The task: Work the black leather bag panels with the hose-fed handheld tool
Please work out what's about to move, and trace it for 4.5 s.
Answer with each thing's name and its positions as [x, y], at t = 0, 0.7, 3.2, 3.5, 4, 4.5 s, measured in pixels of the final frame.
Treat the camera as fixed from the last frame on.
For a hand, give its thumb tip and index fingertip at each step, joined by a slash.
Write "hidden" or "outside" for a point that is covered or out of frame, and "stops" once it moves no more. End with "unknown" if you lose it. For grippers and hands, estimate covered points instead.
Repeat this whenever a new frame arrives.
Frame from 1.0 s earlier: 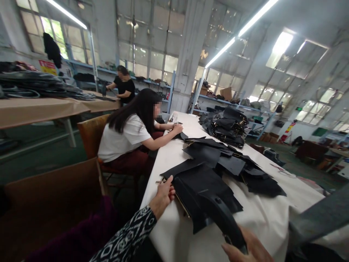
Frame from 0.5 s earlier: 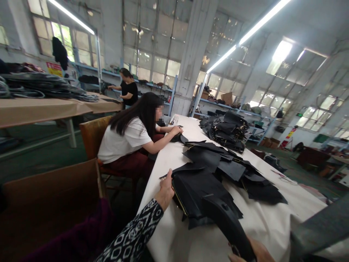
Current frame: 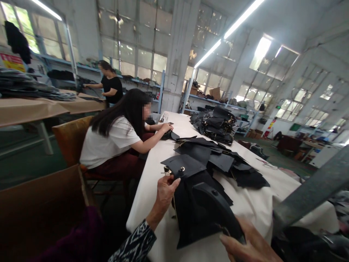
black curved handheld tool: hidden [216, 193] hidden [241, 219] [231, 206] [244, 246]
black leather zippered bag panel: [195, 200] [193, 211] [184, 185] [183, 184] stops
left hand: [181, 180]/[177, 181] [182, 187]/[182, 185] [187, 229]/[194, 226] [188, 202]/[187, 208] [183, 201]/[180, 211] [176, 214]/[183, 200]

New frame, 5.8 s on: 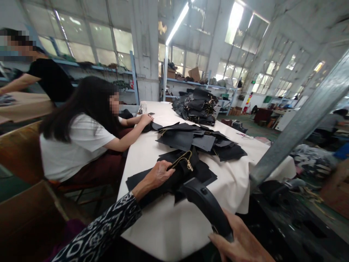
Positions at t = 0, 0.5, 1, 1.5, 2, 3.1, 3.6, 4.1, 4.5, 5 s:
black curved handheld tool: [208, 205] [195, 184] [190, 177] [209, 174] [206, 172] [229, 184] [225, 189] [198, 200] [203, 186] [206, 186]
black leather zippered bag panel: [161, 182] [159, 186] [155, 177] [151, 169] [152, 182] hidden hidden hidden hidden hidden
black leather zippered bag panel: [203, 173] [203, 173] [203, 173] [203, 173] [203, 173] [203, 173] [203, 173] [188, 170] [185, 169] [196, 172]
right hand: [212, 234]/[211, 227] [197, 205]/[199, 202] [191, 195]/[194, 194] [207, 192]/[214, 198] [205, 196]/[210, 197] [231, 200]/[239, 207] [225, 207]/[230, 212] [203, 217]/[203, 215] [202, 201]/[206, 204] unknown

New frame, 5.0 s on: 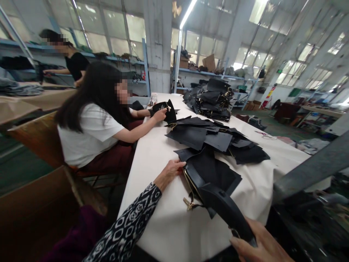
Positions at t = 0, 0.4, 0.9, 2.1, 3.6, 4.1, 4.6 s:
black curved handheld tool: [224, 201] [229, 204] [226, 190] [266, 219] [241, 199] [290, 199] [284, 222]
black leather zippered bag panel: [208, 176] [204, 178] [201, 196] [187, 145] [183, 170] [174, 173] [166, 176]
left hand: [187, 164]/[185, 164] [195, 180]/[193, 175] [190, 186]/[191, 182] [181, 170]/[189, 165] [183, 185]/[188, 184] unknown

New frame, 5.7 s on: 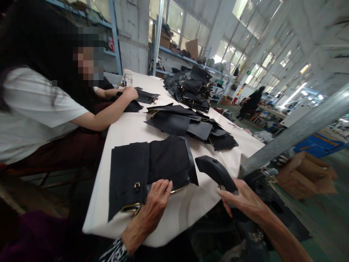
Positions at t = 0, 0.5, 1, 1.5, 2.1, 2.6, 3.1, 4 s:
black curved handheld tool: [217, 173] [206, 170] [217, 176] [201, 198] [160, 199] [182, 193] [172, 202] [213, 224]
black leather zippered bag panel: [152, 171] [150, 171] [151, 174] [157, 170] [155, 170] [146, 177] [146, 177] hidden
left hand: [165, 192]/[173, 182] [161, 196]/[173, 183] [169, 191]/[169, 185] [139, 163]/[137, 166] [133, 165]/[134, 164] [101, 195]/[106, 189] [118, 190]/[119, 187] unknown
right hand: [218, 192]/[223, 200] [206, 185]/[211, 190] [214, 192]/[221, 201] [204, 227]/[209, 228] [164, 223]/[168, 220] [180, 226]/[188, 223] [174, 237]/[182, 232] [219, 258]/[220, 255]

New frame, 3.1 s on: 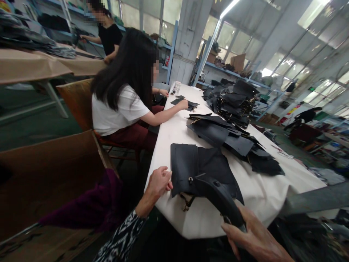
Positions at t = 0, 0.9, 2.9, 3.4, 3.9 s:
black curved handheld tool: [219, 198] [257, 234] [284, 249] [281, 237] [254, 209]
black leather zippered bag panel: [201, 171] hidden hidden [225, 185] [221, 180]
right hand: [222, 225]/[226, 226] outside outside outside [259, 247]/[254, 241]

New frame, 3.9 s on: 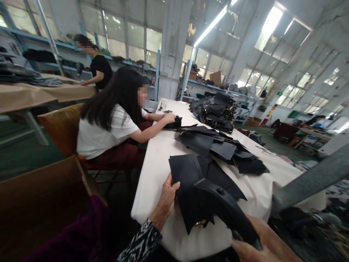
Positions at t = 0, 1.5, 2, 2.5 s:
black curved handheld tool: [228, 207] [253, 196] [266, 207] [281, 220]
black leather zippered bag panel: [201, 186] [194, 188] [196, 188] [200, 187]
left hand: [182, 181]/[179, 167] [182, 173]/[183, 172] unknown
right hand: [231, 241]/[231, 238] [252, 211]/[257, 221] unknown

